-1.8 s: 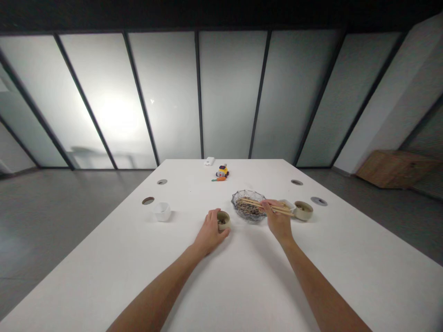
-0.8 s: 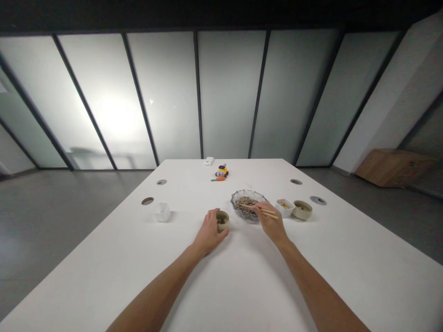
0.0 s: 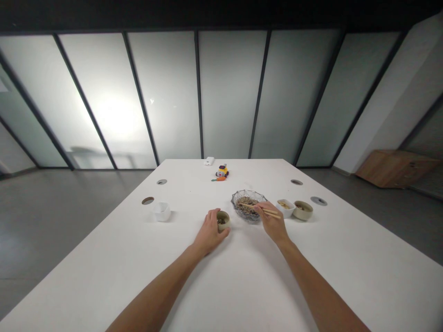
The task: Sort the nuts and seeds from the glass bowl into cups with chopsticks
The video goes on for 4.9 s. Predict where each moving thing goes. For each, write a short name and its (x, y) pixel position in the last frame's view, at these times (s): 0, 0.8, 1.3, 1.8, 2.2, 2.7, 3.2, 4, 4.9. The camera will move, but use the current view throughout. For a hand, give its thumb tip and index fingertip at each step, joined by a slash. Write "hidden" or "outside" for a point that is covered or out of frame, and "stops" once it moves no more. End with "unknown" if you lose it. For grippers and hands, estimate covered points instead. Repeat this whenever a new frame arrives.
right hand: (255, 206)/(253, 209) (266, 199)/(260, 206) (258, 203)/(257, 208) (262, 202)/(260, 207) (258, 204)/(256, 209) (263, 198)/(259, 205) (260, 202)/(257, 205) (262, 200)/(262, 208) (262, 199)/(260, 204)

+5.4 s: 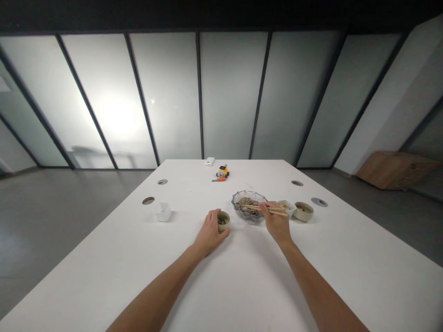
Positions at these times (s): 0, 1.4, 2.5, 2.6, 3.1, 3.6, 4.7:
right hand: (261, 203)/(258, 207) (268, 198)/(265, 203) (257, 205)/(256, 210) (256, 206)/(256, 211) (255, 208)/(254, 212) (259, 205)/(256, 209) (252, 208)/(251, 212)

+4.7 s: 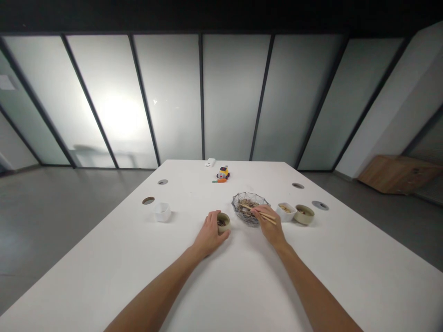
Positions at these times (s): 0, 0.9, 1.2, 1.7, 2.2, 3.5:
wooden chopsticks: (259, 213) (265, 209) (262, 211) (261, 212) (260, 212) (261, 223)
left hand: (227, 232)/(223, 213) (227, 232)/(223, 213) (227, 232)/(223, 213) (227, 232)/(223, 212) (220, 213)/(218, 209) (225, 224)/(217, 208)
right hand: (253, 210)/(251, 214) (263, 203)/(259, 207) (257, 207)/(254, 208) (255, 207)/(253, 210) (257, 207)/(255, 211) (259, 218)/(257, 223)

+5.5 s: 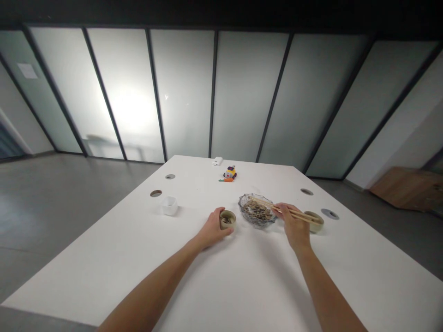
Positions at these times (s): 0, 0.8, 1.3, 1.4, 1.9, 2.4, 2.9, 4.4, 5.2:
wooden chopsticks: hidden (270, 212) (274, 212) (272, 212) (272, 212) (270, 212) (271, 211) (279, 212) (277, 213)

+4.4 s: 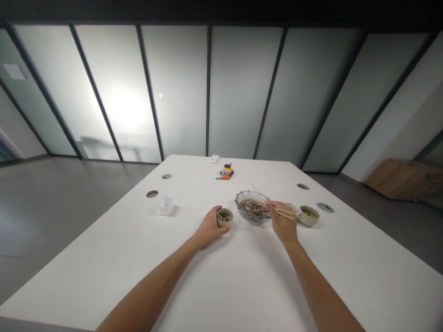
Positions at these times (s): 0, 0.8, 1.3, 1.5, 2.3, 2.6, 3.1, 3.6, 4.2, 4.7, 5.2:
wooden chopsticks: (275, 208) (273, 210) (269, 209) (272, 209) (276, 206) (263, 211) (271, 210) (278, 209) (282, 208) (276, 211) (275, 212)
right hand: (269, 204)/(266, 206) (268, 203)/(264, 207) (264, 204)/(262, 207) (268, 203)/(265, 206) (274, 199)/(271, 203) (266, 203)/(261, 207) (266, 206)/(264, 209) (271, 203)/(269, 207) (277, 200)/(275, 204) (268, 207)/(267, 211) (267, 208)/(265, 212)

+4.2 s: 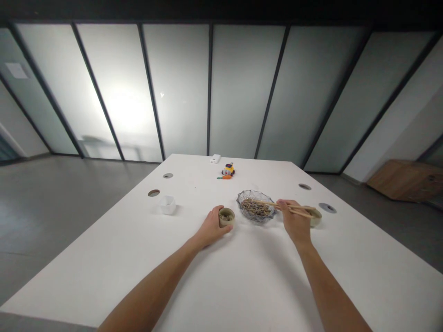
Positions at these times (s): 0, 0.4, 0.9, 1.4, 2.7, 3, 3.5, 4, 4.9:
wooden chopsticks: (282, 207) (277, 211) (276, 211) (282, 208) (282, 209) (284, 209) (281, 207) (275, 212) (274, 206)
right hand: (278, 200)/(276, 204) (269, 206)/(267, 210) (267, 207)/(266, 211) (279, 200)/(274, 204) (275, 203)/(272, 208) (275, 202)/(273, 206) (274, 201)/(271, 204) (266, 208)/(264, 210) (276, 199)/(271, 205)

